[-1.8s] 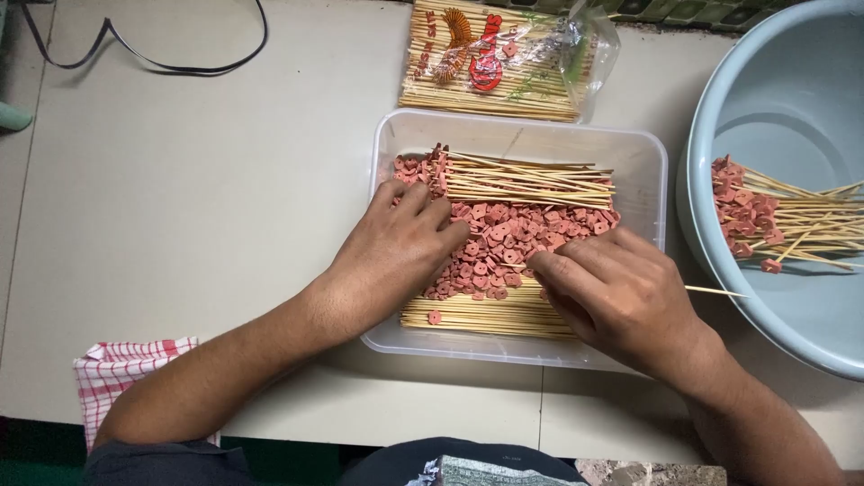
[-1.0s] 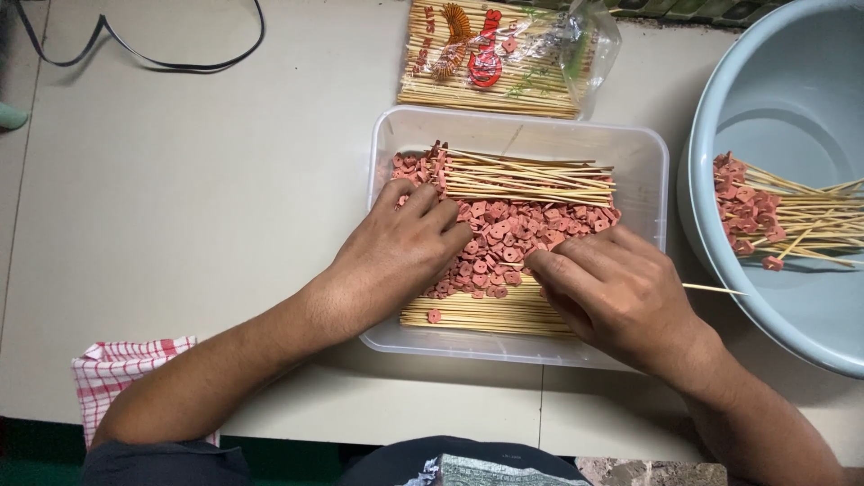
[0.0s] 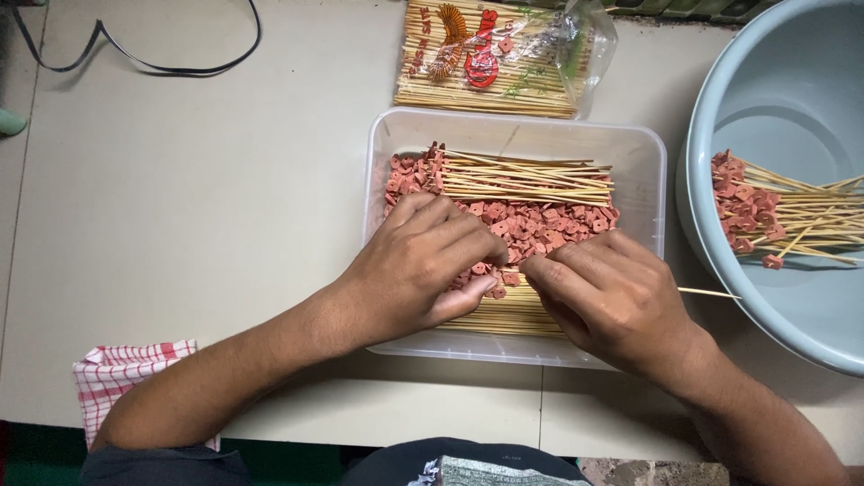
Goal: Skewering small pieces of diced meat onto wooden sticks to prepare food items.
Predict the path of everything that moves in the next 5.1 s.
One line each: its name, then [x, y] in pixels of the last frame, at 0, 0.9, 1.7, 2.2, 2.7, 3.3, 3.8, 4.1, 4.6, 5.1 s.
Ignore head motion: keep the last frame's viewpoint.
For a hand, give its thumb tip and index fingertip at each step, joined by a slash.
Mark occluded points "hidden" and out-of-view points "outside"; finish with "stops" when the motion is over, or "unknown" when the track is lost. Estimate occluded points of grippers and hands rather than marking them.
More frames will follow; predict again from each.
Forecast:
thin bamboo skewer: [617, 281] [618, 285] [619, 283] [617, 284] [571, 229] [520, 184] [521, 188] [521, 188] [526, 192] hidden
small pink meat slice: [498, 269] [514, 274] [499, 267] [502, 269] [459, 208] [433, 179] hidden hidden hidden hidden
left hand: [493, 269]/[495, 259] [507, 274]/[514, 258] [494, 259]/[485, 256] [496, 264]/[490, 260] [447, 213]/[442, 201] [416, 166]/[412, 160] [418, 168]/[411, 160] [421, 172]/[411, 160] [443, 186]/[437, 168] [488, 283]/[482, 271]
right hand: [536, 273]/[530, 269] [538, 279]/[524, 265] [542, 277]/[535, 263] [541, 278]/[529, 268] [592, 240]/[568, 239] [544, 245]/[531, 185] [533, 256]/[525, 191] [531, 259]/[525, 191] [563, 239]/[565, 197] [516, 277]/[511, 273]

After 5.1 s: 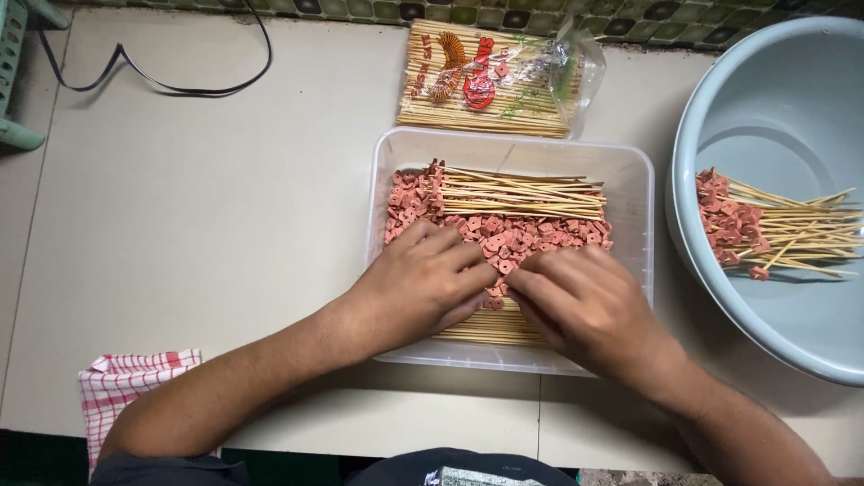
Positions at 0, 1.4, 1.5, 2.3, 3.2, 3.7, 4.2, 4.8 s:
thin bamboo skewer: hidden [493, 310] [493, 309] [586, 279] [610, 283] [613, 296] [629, 290] [631, 290]
left hand: [486, 294]/[481, 282] [471, 307]/[469, 292] [476, 306]/[472, 290] [461, 253]/[459, 253] [472, 275]/[471, 270] [482, 289]/[480, 283] [440, 270]/[442, 253] [442, 255]/[444, 255]
right hand: [514, 287]/[508, 283] [508, 310]/[511, 309] [506, 308]/[510, 309] [554, 281]/[551, 268] [541, 285]/[538, 275] [528, 304]/[514, 291] [533, 293]/[525, 284] [534, 292]/[523, 280]

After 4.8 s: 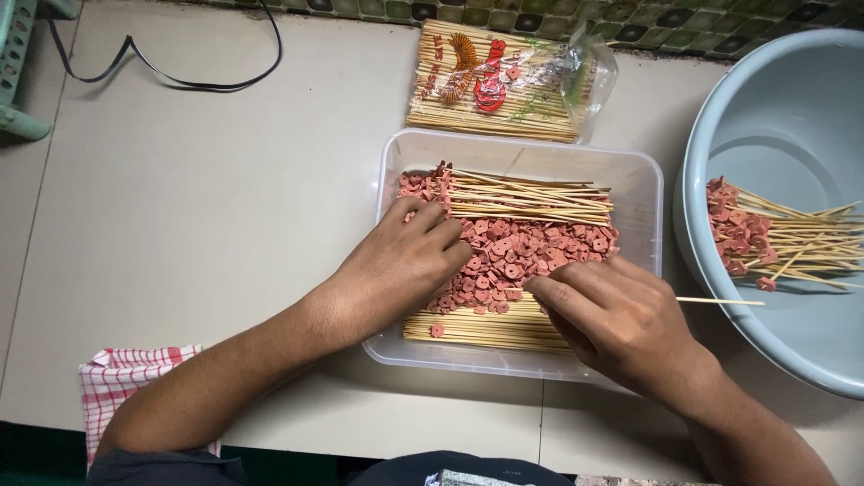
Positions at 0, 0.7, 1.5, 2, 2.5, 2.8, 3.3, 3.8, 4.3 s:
thin bamboo skewer: [641, 297] [633, 298] [633, 299] [633, 299] [632, 297] [633, 302] [638, 304] [623, 297] [572, 246]
small pink meat slice: hidden [507, 278] [521, 283] [523, 285] [522, 285] [522, 291] [511, 286] [508, 283] [460, 229]
left hand: [448, 257]/[450, 257] [504, 278]/[497, 271] [511, 292]/[519, 269] [520, 292]/[523, 273] [520, 293]/[524, 272] [519, 297]/[523, 276] [510, 287]/[497, 275] [503, 279]/[493, 276] [450, 226]/[440, 227]
right hand: [543, 297]/[531, 284] [550, 294]/[540, 279] [549, 292]/[539, 276] [549, 291]/[536, 277] [546, 294]/[531, 280] [547, 298]/[529, 283] [555, 300]/[540, 285] [556, 293]/[538, 280] [626, 258]/[610, 265]

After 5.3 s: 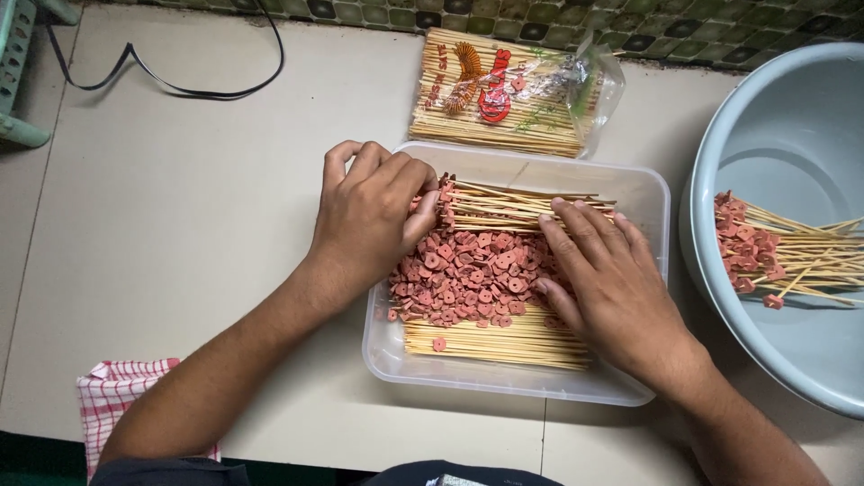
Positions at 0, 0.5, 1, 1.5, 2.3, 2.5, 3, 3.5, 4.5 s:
left hand: [432, 188]/[423, 187] [433, 190]/[423, 185] [435, 194]/[424, 187] [434, 196]/[422, 192] [481, 264]/[489, 238] [495, 303]/[494, 287] [474, 334]/[477, 319] [463, 330]/[467, 320] [464, 320]/[465, 319]
right hand: [540, 284]/[543, 219] [540, 284]/[546, 219] [543, 283]/[546, 216] [543, 283]/[546, 217] [554, 278]/[550, 232] [541, 296]/[538, 270] [521, 330]/[517, 328] [518, 341]/[516, 331] [523, 337]/[527, 330]

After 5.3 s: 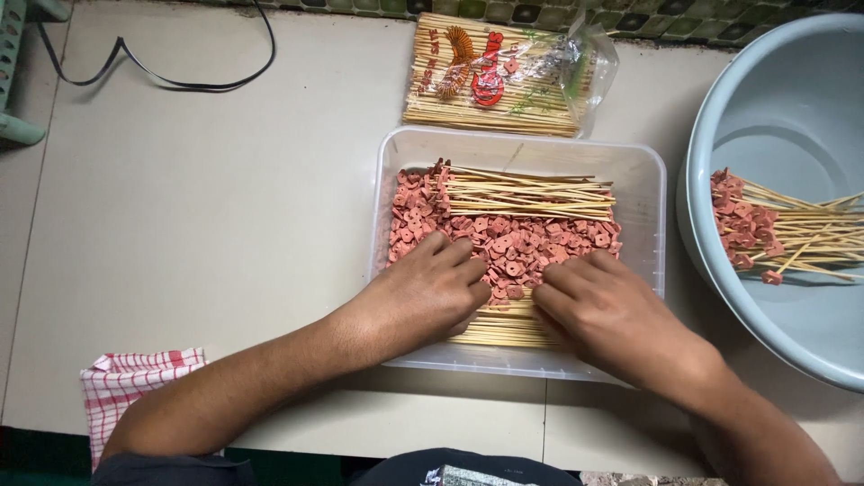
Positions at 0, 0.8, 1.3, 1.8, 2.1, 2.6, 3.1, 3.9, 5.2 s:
thin bamboo skewer: [510, 312] [556, 278] [610, 315] [631, 305] [648, 306] [649, 307] [653, 306] [638, 308] [638, 306]
left hand: [469, 307]/[473, 293] [454, 256]/[450, 240] [501, 279]/[491, 276] [505, 275]/[486, 272] [473, 290]/[473, 278] [454, 280]/[467, 281] [487, 283]/[484, 272] [507, 283]/[506, 275] [518, 296]/[531, 269]
right hand: [545, 311]/[549, 302] [584, 282]/[602, 284] [543, 292]/[561, 301] [551, 282]/[559, 286] [561, 280]/[570, 282] [557, 283]/[568, 283] [562, 279]/[573, 284] [560, 286]/[567, 287] [556, 284]/[565, 286]

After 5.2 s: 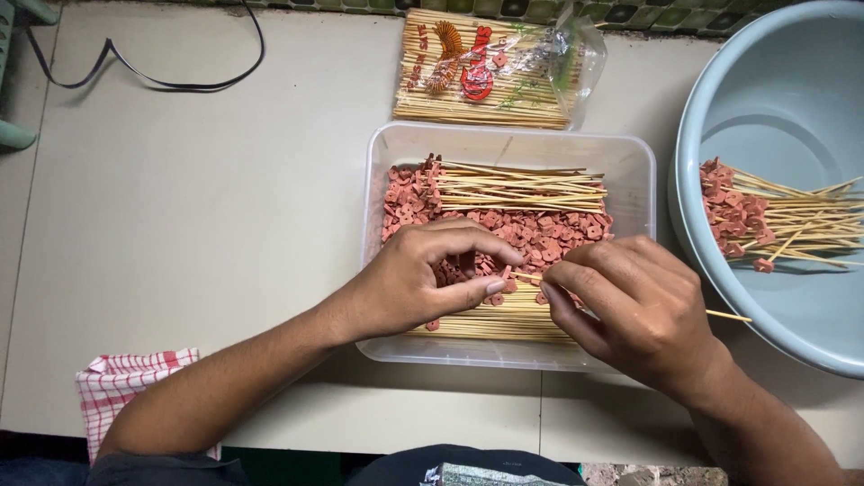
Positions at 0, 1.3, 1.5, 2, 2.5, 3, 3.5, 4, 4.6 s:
thin bamboo skewer: [628, 296] [626, 299] [622, 298] [570, 232] [520, 221] stops
small pink meat slice: [508, 273] [512, 278] [510, 279] [454, 215] [436, 220] stops
left hand: [508, 288]/[520, 261] [504, 279]/[498, 275] [502, 278]/[494, 278] [444, 211]/[437, 209] [432, 216]/[417, 213] stops
right hand: [545, 275]/[554, 277] [541, 279]/[549, 279] [539, 282]/[548, 278] [593, 233]/[599, 233] [553, 241]/[545, 225] [542, 251]/[530, 229] [540, 257]/[530, 230] [534, 257]/[528, 227] [535, 263]/[529, 233]

